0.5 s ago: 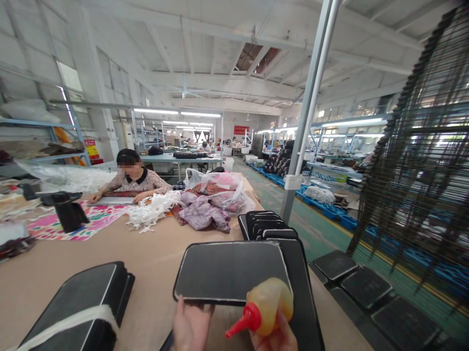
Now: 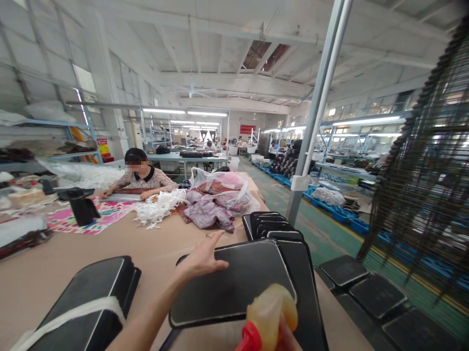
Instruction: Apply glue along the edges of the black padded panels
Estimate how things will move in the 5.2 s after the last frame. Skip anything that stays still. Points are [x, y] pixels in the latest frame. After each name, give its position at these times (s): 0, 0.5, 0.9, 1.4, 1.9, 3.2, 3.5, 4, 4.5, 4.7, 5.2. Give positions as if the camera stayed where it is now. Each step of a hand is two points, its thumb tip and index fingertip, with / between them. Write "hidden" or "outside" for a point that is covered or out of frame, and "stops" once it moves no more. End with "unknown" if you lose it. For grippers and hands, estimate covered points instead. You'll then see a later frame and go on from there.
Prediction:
glue squeeze bottle with red nozzle: [296, 319] [331, 332] [341, 267] [343, 276] [349, 288] [358, 311] [360, 316] [360, 316] [349, 317] [340, 314] [324, 311]
black padded panel with white piping: [233, 281] [218, 291] [214, 316] [210, 319] [209, 319] [205, 317] [207, 316] [210, 315] [216, 313] [218, 313] [220, 312]
left hand: [225, 266]/[223, 233] [214, 267]/[233, 248] [207, 286]/[235, 272] [205, 283]/[234, 273] [206, 281]/[231, 269] [199, 285]/[220, 267] [200, 286]/[218, 268] [201, 287]/[218, 268] [208, 287]/[217, 269] [210, 287]/[218, 268] [213, 285]/[220, 267]

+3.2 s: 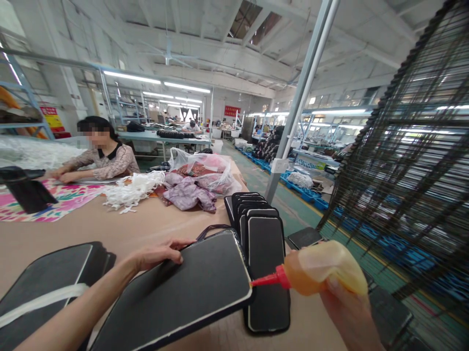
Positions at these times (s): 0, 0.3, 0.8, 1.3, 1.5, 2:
glue squeeze bottle with red nozzle: [320, 270] [319, 274] [320, 274] [312, 275] [305, 274] [292, 273]
black padded panel with white piping: [185, 292] [187, 290] [191, 289] [197, 287] [198, 287] [200, 285]
left hand: [178, 264]/[201, 246] [180, 265]/[198, 246] [180, 266]/[199, 247] [188, 265]/[198, 247] [190, 265]/[199, 246] [194, 263]/[201, 246]
right hand: [327, 274]/[328, 248] [323, 279]/[330, 255] [324, 281]/[334, 262] [317, 280]/[330, 263] [309, 277]/[320, 259] [297, 277]/[308, 261]

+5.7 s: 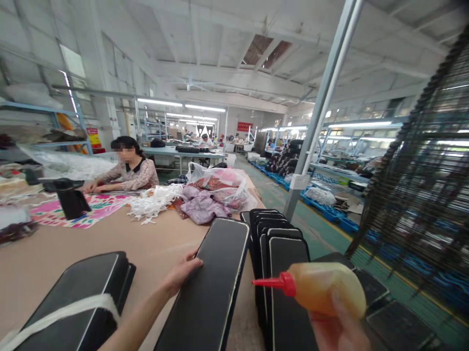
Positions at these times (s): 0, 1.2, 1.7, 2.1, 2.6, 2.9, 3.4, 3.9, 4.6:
glue squeeze bottle with red nozzle: [321, 288] [261, 307] [272, 302] [302, 284] [343, 260] [328, 259] [343, 278] [354, 292] [349, 297]
black padded panel with white piping: [212, 287] [218, 283] [217, 288] [212, 274] [204, 312] [202, 330] [200, 326] [207, 315] [206, 317]
left hand: [205, 263]/[209, 252] [205, 276]/[212, 249] [203, 277]/[212, 250] [192, 268]/[200, 248] [183, 293]/[208, 268] [181, 305]/[216, 277] [178, 300]/[206, 276] [181, 302]/[206, 277] [185, 300]/[208, 277]
right hand: [329, 288]/[328, 273] [271, 304]/[279, 285] [273, 305]/[286, 281] unknown

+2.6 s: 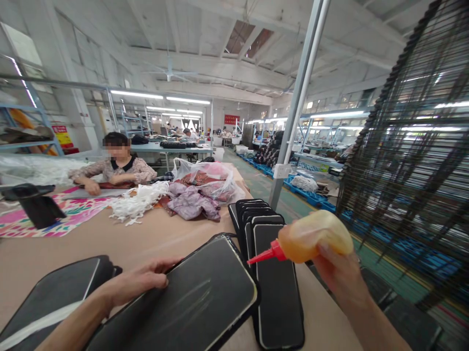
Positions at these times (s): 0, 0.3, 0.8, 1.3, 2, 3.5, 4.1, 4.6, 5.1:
glue squeeze bottle with red nozzle: [311, 238] [298, 238] [310, 253] [320, 264] [316, 269] [279, 278] [253, 266] [258, 233] [239, 241]
black padded panel with white piping: [188, 302] [184, 319] [184, 315] [192, 304] [191, 306] [207, 275] [213, 267] [206, 268] [201, 275]
left hand: [165, 287]/[192, 261] [162, 299]/[198, 268] [160, 295]/[190, 268] [164, 297]/[191, 270] [168, 294]/[192, 269] [192, 267]/[202, 244] [202, 258]/[208, 234] [194, 262]/[203, 235] [188, 265]/[197, 239]
right hand: [317, 240]/[317, 217] [306, 242]/[298, 215] [321, 256]/[312, 225] [327, 266]/[327, 240] [323, 270]/[327, 242] [290, 272]/[293, 260] [258, 263]/[266, 246] [258, 244]/[268, 228] [239, 242]/[252, 227]

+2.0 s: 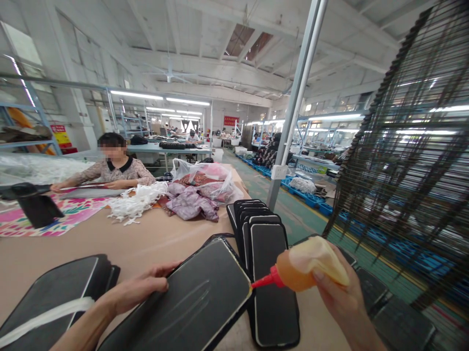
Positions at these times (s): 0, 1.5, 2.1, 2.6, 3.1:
glue squeeze bottle with red nozzle: [308, 265] [273, 275] [249, 263] [254, 232] [235, 239]
black padded panel with white piping: [188, 302] [204, 273] [210, 265] [203, 266] [198, 273]
left hand: [166, 290]/[190, 267] [190, 264]/[199, 242] [199, 256]/[205, 233] [191, 259]/[201, 234] [186, 263]/[195, 237]
right hand: [314, 265]/[319, 240] [284, 269]/[288, 257] [253, 260]/[262, 244] [253, 242]/[264, 227] [235, 239]/[248, 225]

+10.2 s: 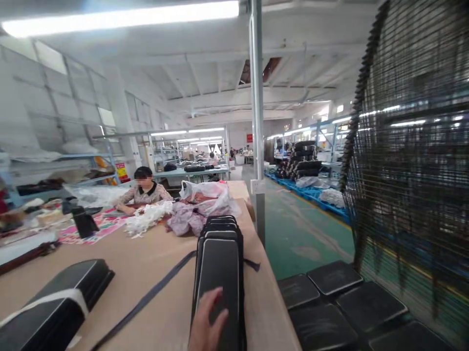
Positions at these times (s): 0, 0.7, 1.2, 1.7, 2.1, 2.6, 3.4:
glue squeeze bottle with red nozzle: hidden hidden [295, 275] [243, 285] [213, 302] [201, 295] [176, 276]
black padded panel with white piping: [220, 288] [210, 274] [180, 287] [136, 341] [115, 338] [112, 337] [96, 313]
left hand: [226, 303]/[227, 285] [202, 253]/[205, 242] [185, 276]/[197, 274] [170, 342]/outside outside outside outside

